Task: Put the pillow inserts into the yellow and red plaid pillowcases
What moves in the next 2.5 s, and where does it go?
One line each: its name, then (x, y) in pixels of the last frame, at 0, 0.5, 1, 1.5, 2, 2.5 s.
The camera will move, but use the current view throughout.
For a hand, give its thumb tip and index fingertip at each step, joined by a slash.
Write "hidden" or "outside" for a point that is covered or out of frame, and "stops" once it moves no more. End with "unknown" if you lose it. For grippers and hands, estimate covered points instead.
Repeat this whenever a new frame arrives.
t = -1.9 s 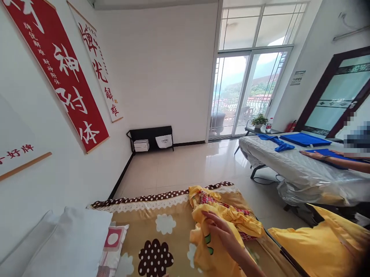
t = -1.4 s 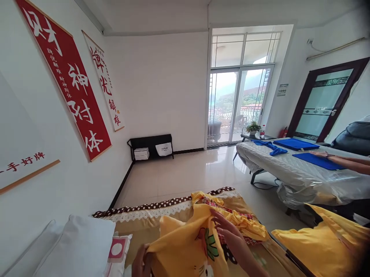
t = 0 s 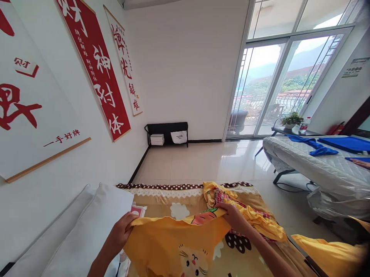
yellow pillowcase with carrot print: (176, 245) (185, 225) (183, 233) (186, 254) (191, 252) (212, 241)
left hand: (133, 224)/(139, 219) (139, 212)/(141, 210) (148, 212)/(148, 215) (173, 235)/(167, 220) (160, 245)/(161, 242) (159, 245)/(159, 247)
right hand: (226, 214)/(215, 209) (225, 203)/(222, 204) (224, 207)/(221, 208) (185, 216)/(181, 218) (201, 229)/(194, 227) (249, 192)/(246, 192)

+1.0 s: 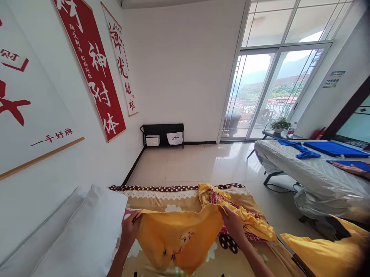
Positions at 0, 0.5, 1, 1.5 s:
yellow pillowcase with carrot print: (179, 237) (183, 258) (187, 257) (209, 245)
left hand: (143, 216)/(144, 219) (169, 240)/(163, 223) (155, 250)/(156, 247) (155, 250)/(154, 252)
right hand: (219, 210)/(217, 211) (181, 220)/(177, 222) (198, 232)/(192, 231) (244, 195)/(242, 195)

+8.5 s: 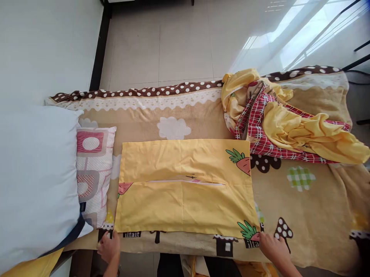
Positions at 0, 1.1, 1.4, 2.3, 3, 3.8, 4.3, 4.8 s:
yellow pillowcase with carrot print: (186, 187) (181, 180) stops
left hand: (116, 225)/(114, 225) (176, 201)/(174, 190) (137, 214)/(129, 206) (157, 150)/(150, 143) (156, 149)/(149, 143) (145, 152)/(136, 145) (143, 158)/(137, 149) (149, 179)/(144, 170)

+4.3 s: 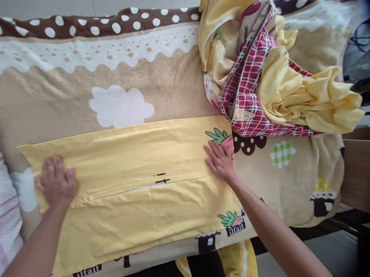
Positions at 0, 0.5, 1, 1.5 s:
yellow pillowcase with carrot print: (142, 192) (142, 192) (151, 187) (145, 189)
left hand: (77, 167)/(63, 154) (100, 195)/(88, 183) (155, 180)/(164, 168) (143, 164)/(151, 153)
right hand: (206, 157)/(206, 143) (196, 179)/(199, 167) (154, 200)/(149, 187) (150, 224)/(147, 217)

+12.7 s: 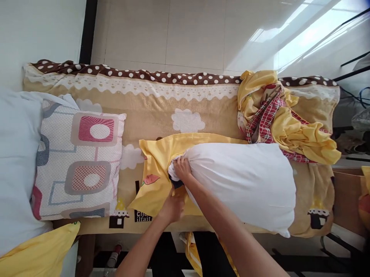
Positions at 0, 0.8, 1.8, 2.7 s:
yellow pillowcase with carrot print: (162, 171) (164, 163) (170, 160) (163, 164)
white pillow insert: (237, 183) (232, 183) hidden (231, 172)
left hand: (181, 207)/(181, 205) (168, 190)/(169, 189) (174, 174)/(176, 167) (166, 200)/(160, 189)
right hand: (177, 166)/(176, 165) (192, 173)/(188, 163) unknown

